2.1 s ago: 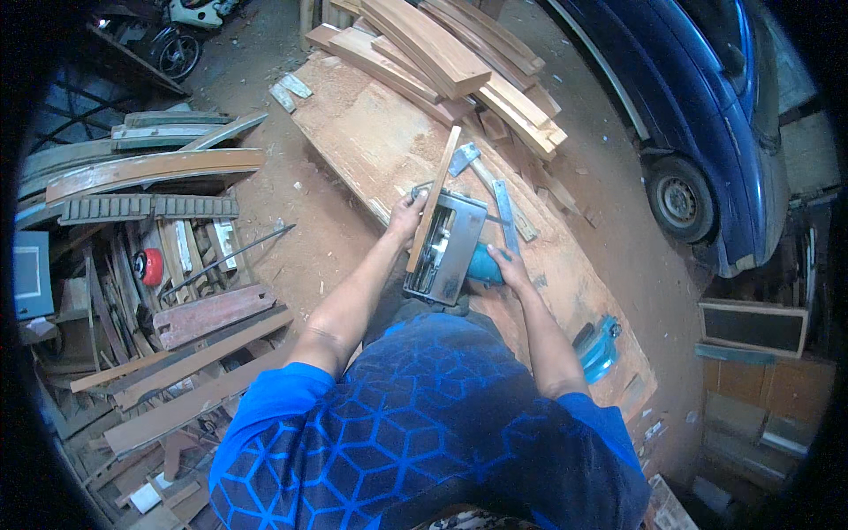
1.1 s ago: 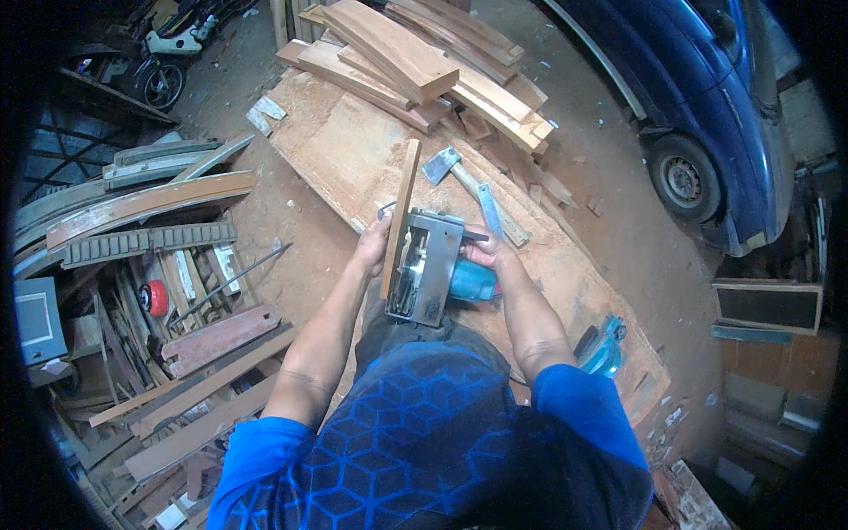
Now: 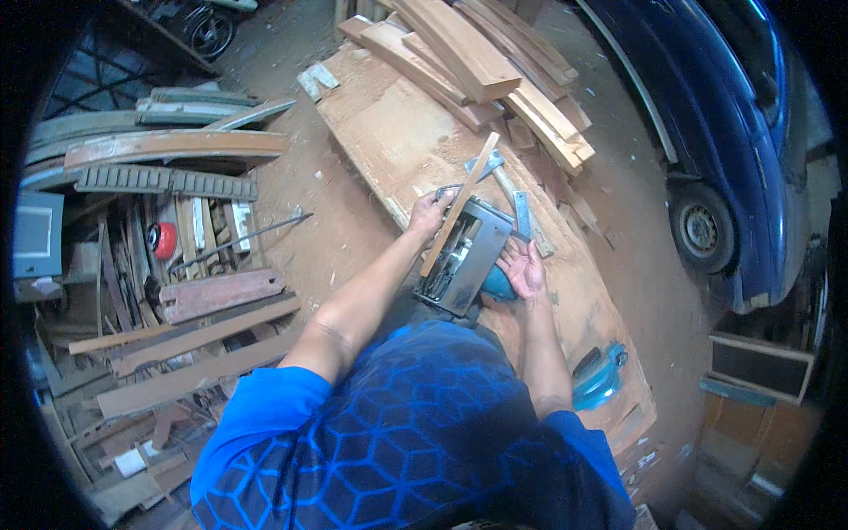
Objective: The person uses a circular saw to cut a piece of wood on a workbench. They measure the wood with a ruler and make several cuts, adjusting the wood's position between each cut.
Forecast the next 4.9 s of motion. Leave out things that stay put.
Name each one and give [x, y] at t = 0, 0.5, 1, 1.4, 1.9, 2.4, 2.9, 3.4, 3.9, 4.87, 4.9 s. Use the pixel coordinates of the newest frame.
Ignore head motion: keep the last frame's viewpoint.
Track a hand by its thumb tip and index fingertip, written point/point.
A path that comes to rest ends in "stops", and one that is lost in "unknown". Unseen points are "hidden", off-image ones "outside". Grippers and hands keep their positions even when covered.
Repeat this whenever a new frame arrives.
teal circular saw with wooden guide fence: [468, 257] [465, 258] [457, 255] [438, 255] [445, 254] [443, 250] [448, 249] [467, 250] stops
steel try square with red-labelled handle: [523, 221] [523, 221] [523, 221] [523, 221] [523, 221] [523, 221] [523, 235] [533, 211] [515, 208] [538, 256] [544, 244]
left hand: [451, 192]/[458, 193] [445, 193]/[453, 194] [432, 193]/[438, 197] [408, 197]/[417, 201] [421, 194]/[429, 198] [416, 195]/[430, 206] [425, 189]/[440, 206] [453, 181]/[468, 202] [450, 181]/[465, 201] [437, 181]/[456, 197] [437, 180]/[456, 196]
right hand: [535, 239]/[509, 233] [532, 240]/[504, 235] [520, 235]/[491, 234] [492, 231]/[468, 231] [487, 226]/[473, 236] [480, 223]/[473, 220] [522, 254]/[531, 246] [569, 238]/[564, 217] [567, 234]/[545, 211] [504, 315]/[499, 308] [502, 305]/[497, 298]

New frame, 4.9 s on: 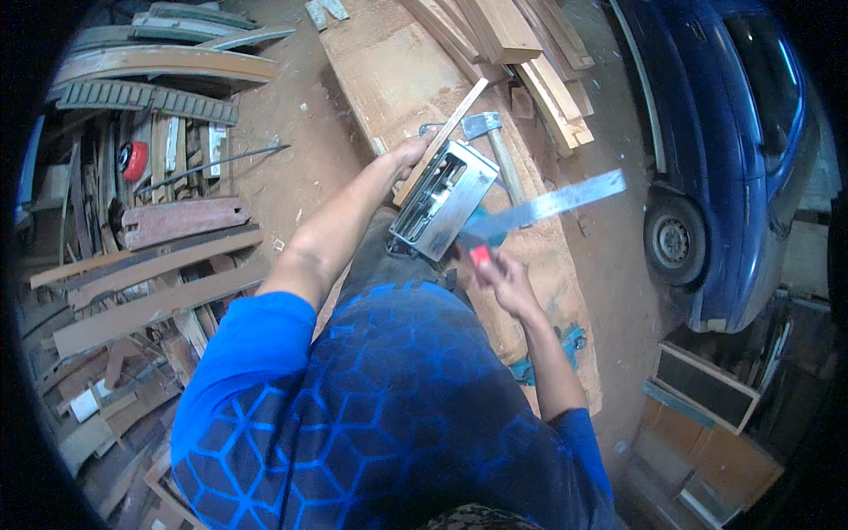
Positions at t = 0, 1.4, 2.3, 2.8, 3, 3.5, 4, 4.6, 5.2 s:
steel try square with red-labelled handle: [537, 211] [492, 163] [504, 196] [490, 195] [488, 197] [489, 198] [485, 197] [484, 199] [522, 178]
left hand: [435, 127]/[450, 147] [438, 129]/[453, 148] [432, 139]/[442, 155] [433, 140]/[445, 155] [432, 139]/[446, 154] [434, 140]/[446, 155] [430, 141]/[439, 148] [428, 141]/[436, 151] [424, 142]/[433, 151]
right hand: [480, 264]/[476, 256] [471, 214]/[473, 204] [521, 211]/[518, 227] [509, 203]/[516, 221] [507, 208]/[514, 226] [509, 210]/[517, 228] [504, 206]/[511, 223] [503, 207]/[509, 224] [536, 193]/[531, 213]

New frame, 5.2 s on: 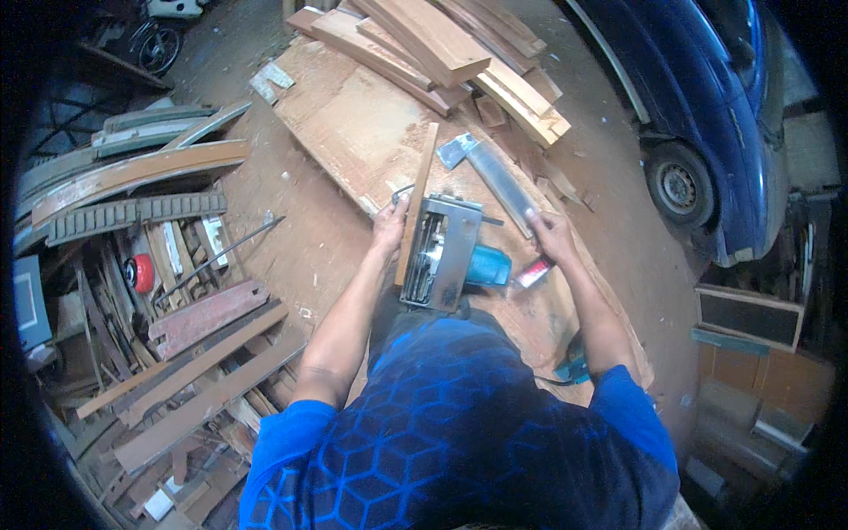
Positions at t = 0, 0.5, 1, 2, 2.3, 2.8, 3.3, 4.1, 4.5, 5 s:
steel try square with red-labelled handle: [511, 199] [584, 187] [520, 208] [486, 227] [489, 226] [487, 227] [486, 225] [534, 149] [337, 133] [330, 153]
left hand: [405, 196]/[417, 201] [405, 196]/[416, 202] [414, 191]/[426, 195] [416, 191]/[429, 196] [419, 190]/[431, 194] [418, 191]/[430, 196] [417, 190]/[429, 195] [422, 193]/[436, 205] stops
right hand: [529, 211]/[530, 230] [580, 199]/[565, 211] [535, 220]/[537, 238] [506, 235]/[521, 247] [507, 236]/[524, 248] [506, 235]/[522, 247] [505, 235]/[521, 248] [548, 179]/[551, 185] [374, 161]/[378, 150] [373, 167]/[371, 162]

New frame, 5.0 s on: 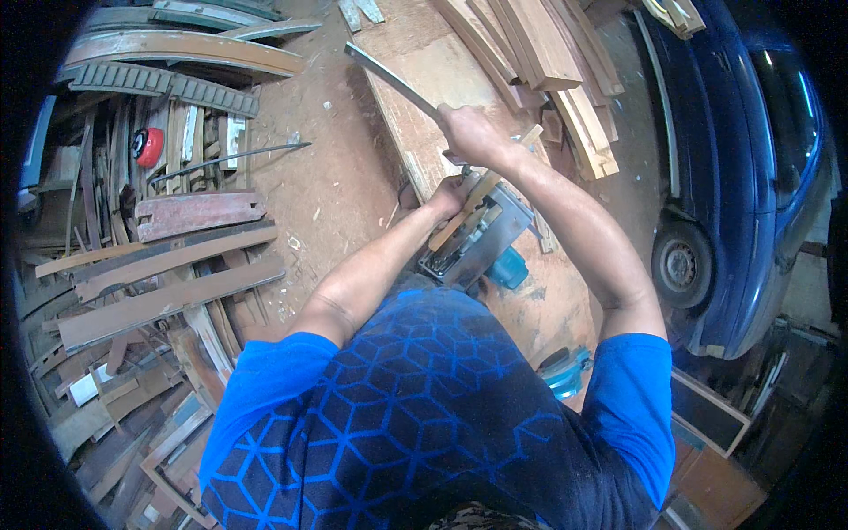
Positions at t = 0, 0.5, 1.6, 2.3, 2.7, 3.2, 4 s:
steel try square with red-labelled handle: [415, 98] [545, 160] [521, 223] [517, 221] [518, 223] [517, 223] [560, 210]
right hand: [451, 129]/[449, 124] [561, 190]/[556, 199] [539, 237]/[547, 246] [536, 236]/[544, 246] [535, 240]/[540, 244] [534, 241]/[542, 252] [570, 235]/[569, 246]

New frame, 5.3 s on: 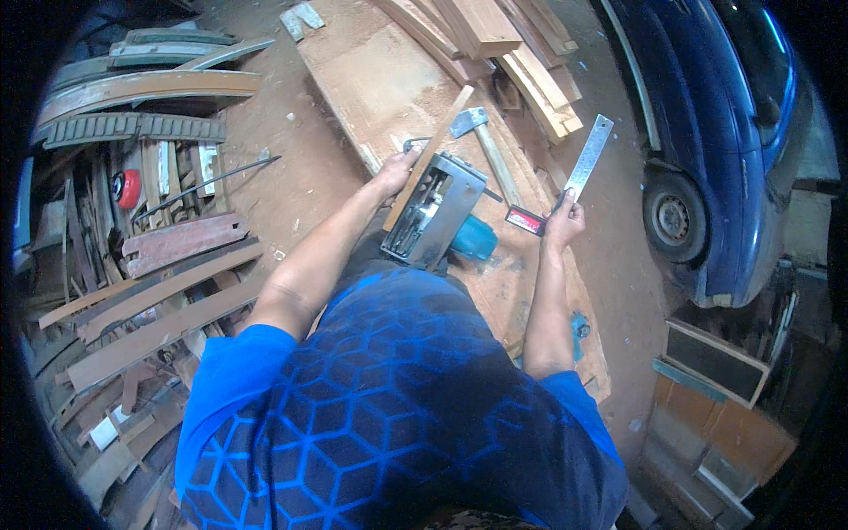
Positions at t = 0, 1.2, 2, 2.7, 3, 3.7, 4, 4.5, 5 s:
steel try square with red-labelled handle: [580, 175] [482, 194] [509, 186] [522, 231] [526, 247] stops
right hand: [571, 192]/[561, 202] [502, 207]/[516, 216] [520, 204]/[527, 215] [486, 191]/[473, 187] [480, 184]/[465, 180] [474, 181]/[459, 187] [474, 180]/[455, 181] [469, 180]/[457, 186] [475, 184]/[458, 182]

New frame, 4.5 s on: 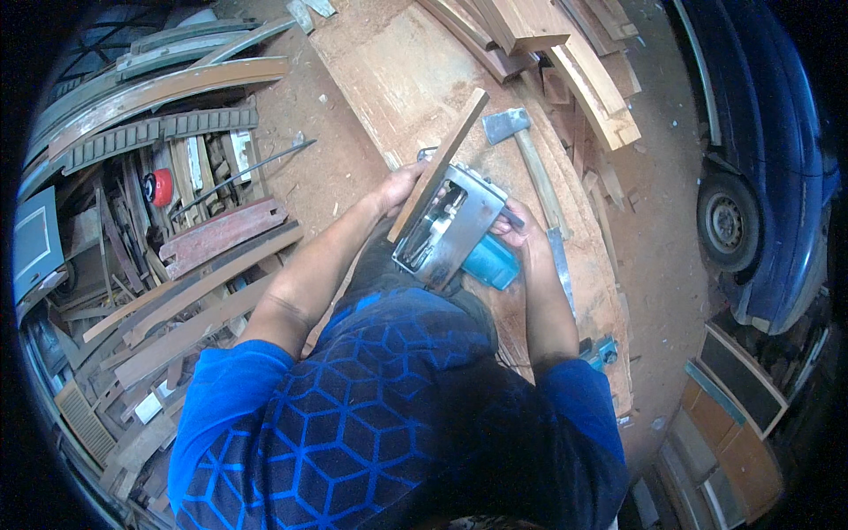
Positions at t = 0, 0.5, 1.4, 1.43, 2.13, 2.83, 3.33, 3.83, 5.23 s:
teal circular saw with wooden guide fence: [453, 228] [452, 227] [447, 223] [446, 222] [443, 221] [405, 219] [389, 224] [399, 217] [498, 229]
left hand: [431, 163]/[445, 174] [432, 161]/[446, 171] [426, 153]/[442, 167] [424, 151]/[440, 166] [395, 170]/[400, 185] [425, 231]/[440, 235] [405, 233]/[424, 240] [422, 229]/[440, 235] [460, 254]/[443, 248]
right hand: [500, 195]/[486, 203] [506, 202]/[488, 198] [502, 202]/[483, 192] [498, 202]/[481, 192] [487, 195]/[472, 185] [434, 188]/[424, 183] [409, 186]/[398, 189] [429, 177]/[418, 194] [496, 263]/[533, 222]

